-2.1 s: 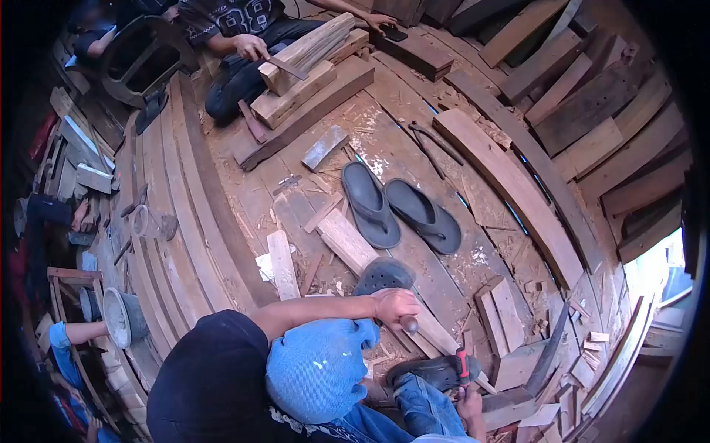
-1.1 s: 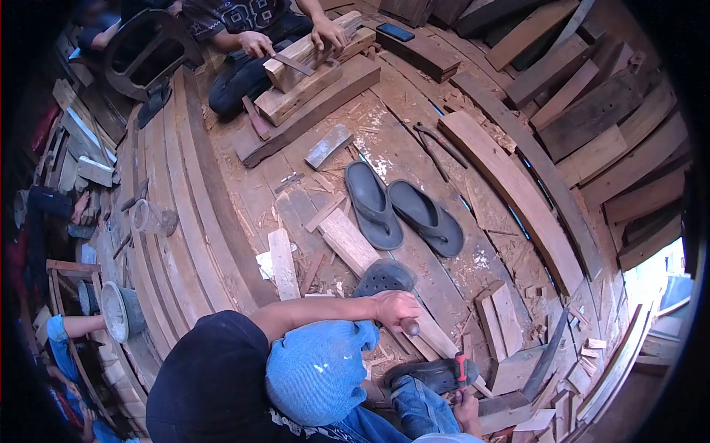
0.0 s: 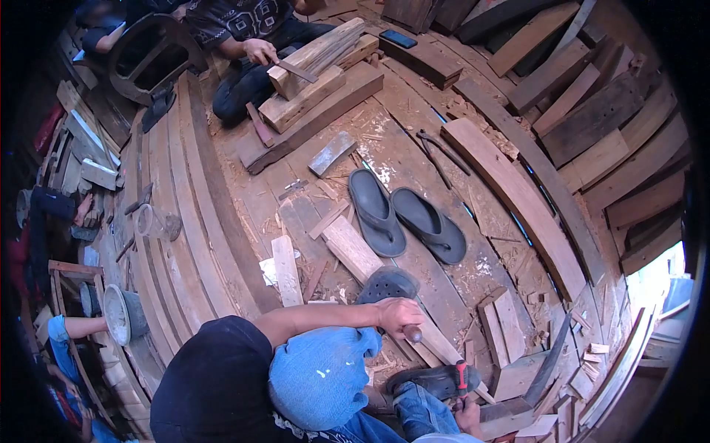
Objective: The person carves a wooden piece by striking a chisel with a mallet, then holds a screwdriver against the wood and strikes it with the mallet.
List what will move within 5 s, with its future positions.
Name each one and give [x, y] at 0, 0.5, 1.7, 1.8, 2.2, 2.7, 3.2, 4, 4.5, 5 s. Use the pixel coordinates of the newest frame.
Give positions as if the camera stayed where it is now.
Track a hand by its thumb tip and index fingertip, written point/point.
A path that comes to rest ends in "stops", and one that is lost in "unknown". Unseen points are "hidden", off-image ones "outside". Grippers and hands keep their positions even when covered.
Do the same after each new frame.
chisel with amber-brown handle: [412, 332] [411, 332] hidden hidden hidden [412, 332] [410, 333] [407, 286] [419, 295] [395, 352]
red and black screwdriver: [461, 382] [461, 381] hidden hidden hidden [459, 377] [459, 388] [457, 393] [456, 389] [458, 368]

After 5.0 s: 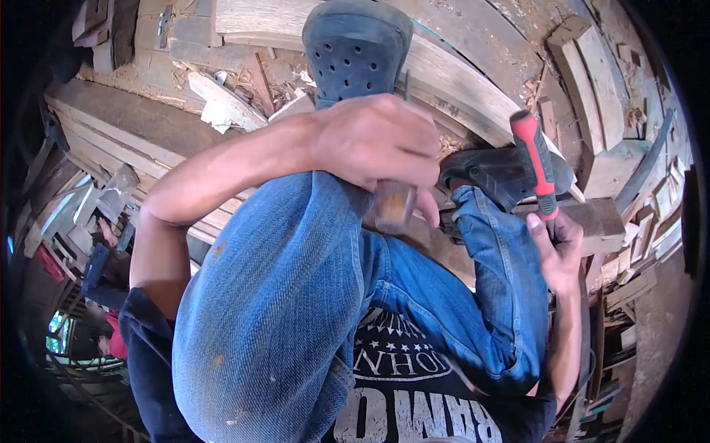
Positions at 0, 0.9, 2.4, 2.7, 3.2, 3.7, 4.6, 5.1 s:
chisel with amber-brown handle: [394, 199] [392, 217] [410, 190] [395, 181] [401, 191] stops
red and black screwdriver: [539, 177] [451, 72] [468, 61] [463, 64] [475, 68] [456, 71] stops
left hand: [421, 223]/[404, 178] [389, 204]/[399, 190] [424, 200]/[419, 190] [417, 200]/[407, 184] [395, 184]/[413, 183] [388, 192]/[414, 187] [376, 187]/[410, 186] [389, 191]/[420, 187]
right hand: [531, 214]/[533, 224] [409, 91]/[405, 109] [454, 94]/[469, 89] [456, 96]/[470, 94] [432, 98]/[444, 115] [414, 98]/[410, 104] stops

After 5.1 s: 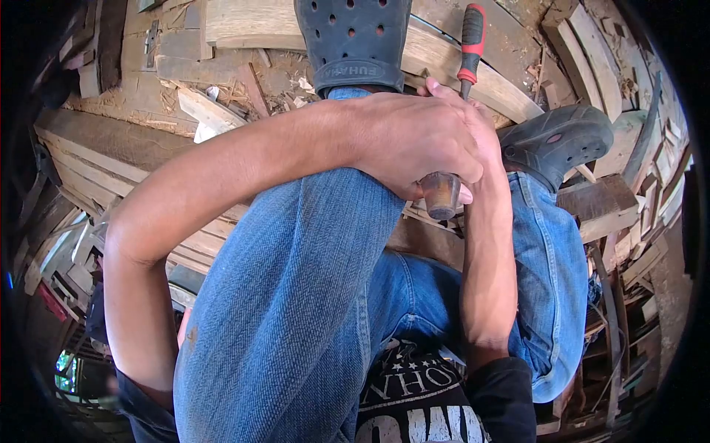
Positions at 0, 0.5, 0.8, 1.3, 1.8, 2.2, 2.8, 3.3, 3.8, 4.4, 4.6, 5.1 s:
chisel with amber-brown handle: [440, 190] [439, 190] [442, 188] [452, 175] [459, 159] [461, 152] [462, 157] [462, 162] [445, 169] [449, 173] [452, 172] [446, 173]
red and black screwdriver: [470, 53] [470, 54] [472, 50] [535, 73] [519, 200] [488, 216] [513, 238] [501, 264] [435, 247] [448, 241] [457, 235] [472, 289]
left hand: [422, 189]/[459, 179] [416, 185]/[457, 177] [435, 186]/[449, 172] [445, 191]/[450, 180] [447, 183]/[452, 164] [449, 175]/[447, 160] [453, 177]/[450, 162] [449, 177]/[455, 165] [458, 179]/[445, 161] [449, 181]/[449, 167] [467, 182]/[448, 165] [466, 181]/[444, 165]
right hand: [434, 82]/[428, 92] [432, 83]/[428, 92] [434, 81]/[427, 91] [495, 116]/[490, 146] [491, 242]/[465, 243] [468, 235]/[459, 241] [458, 244]/[460, 252] [462, 299]/[464, 295] [427, 282]/[446, 283] [442, 285]/[446, 284] [442, 285]/[450, 282] [435, 294]/[450, 297]

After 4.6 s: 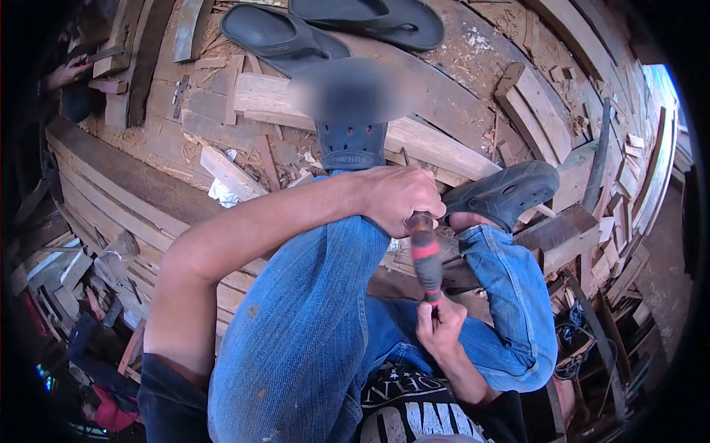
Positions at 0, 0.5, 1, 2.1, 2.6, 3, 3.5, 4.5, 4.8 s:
chisel with amber-brown handle: [419, 221] [415, 223] [424, 223] [419, 208] [420, 211] [425, 208] [425, 218] [443, 213] [444, 214]
red and black screwdriver: [428, 269] [443, 304] [404, 268] [396, 273] [406, 267] [401, 346] [408, 305] [498, 289] [466, 264]
left hand: [430, 228]/[416, 217] [429, 227]/[413, 218] [441, 220]/[427, 212] [437, 213]/[429, 203] [438, 209]/[430, 205] [447, 206]/[434, 203] [426, 227]/[431, 208] [428, 217]/[424, 202] [430, 217]/[426, 202]
right hand: [421, 307]/[427, 305] [415, 310]/[427, 312] [406, 301]/[425, 302] [404, 310]/[421, 313] [408, 307]/[428, 310] [413, 309]/[427, 312] [413, 306]/[424, 306] [446, 301]/[437, 318] [444, 304]/[440, 318]

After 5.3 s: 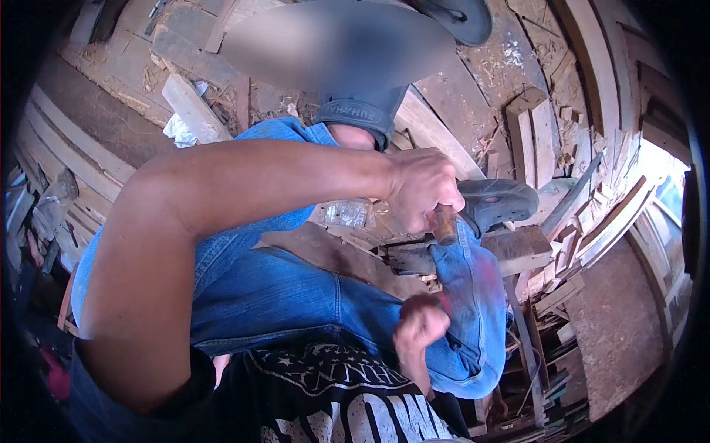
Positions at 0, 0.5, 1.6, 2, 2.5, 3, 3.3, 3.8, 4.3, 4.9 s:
chisel with amber-brown handle: [443, 223] [442, 222] [430, 233] [437, 228] [443, 224] [436, 233] stops
red and black screwdriver: [472, 288] [512, 223] [442, 119] stops
left hand: [425, 220]/[430, 206] [427, 221]/[429, 208] [406, 229]/[425, 212] [417, 224]/[436, 215] [422, 224]/[433, 213] [417, 229]/[431, 218] [416, 228]/[431, 215] [413, 228]/[429, 217] [416, 225]/[427, 218] [416, 223]/[428, 218]
right hand: [423, 303]/[411, 313] [473, 245]/[446, 250] [418, 140]/[414, 147] [425, 135]/[419, 143] [427, 144]/[421, 153] [428, 154]/[422, 163] [427, 155]/[421, 164] [427, 156]/[419, 165] stops

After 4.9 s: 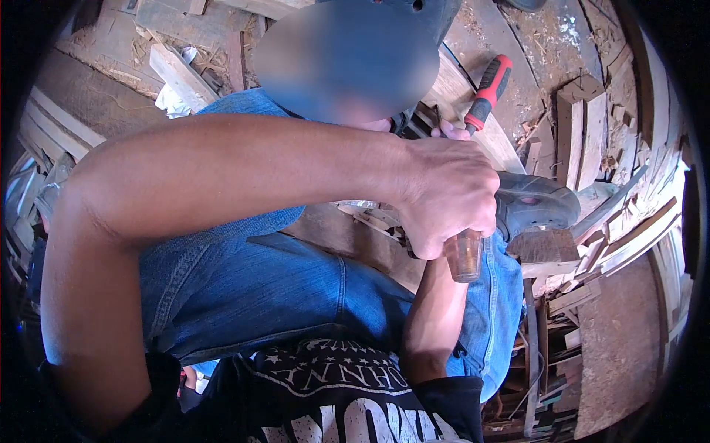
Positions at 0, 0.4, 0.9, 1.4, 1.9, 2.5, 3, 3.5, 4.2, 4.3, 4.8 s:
chisel with amber-brown handle: [464, 251] [463, 251] [464, 252] [452, 246] [443, 243] [446, 252] [458, 244] [461, 241] stops
red and black screwdriver: [485, 100] [484, 100] [485, 100] [540, 150] [471, 219] [483, 240] [466, 355] [466, 382] [454, 302] [474, 388] [480, 383]
left hand: [436, 231]/[452, 226] [430, 232]/[451, 226] [426, 233]/[451, 223] [425, 236]/[451, 218] [462, 215]/[460, 209] [464, 223]/[455, 212] [432, 245]/[455, 212] [443, 234]/[453, 223] [437, 227]/[448, 218] [436, 231]/[446, 221] [439, 234]/[446, 219]
right hand: [453, 143]/[443, 155] [452, 142]/[442, 155] [452, 140]/[441, 153] [495, 166]/[479, 177] [436, 246]/[422, 260] [445, 275]/[433, 273] [415, 326]/[414, 330] [407, 323]/[412, 327] [415, 322]/[412, 330] [418, 334]/[414, 340] [425, 339]/[416, 348]

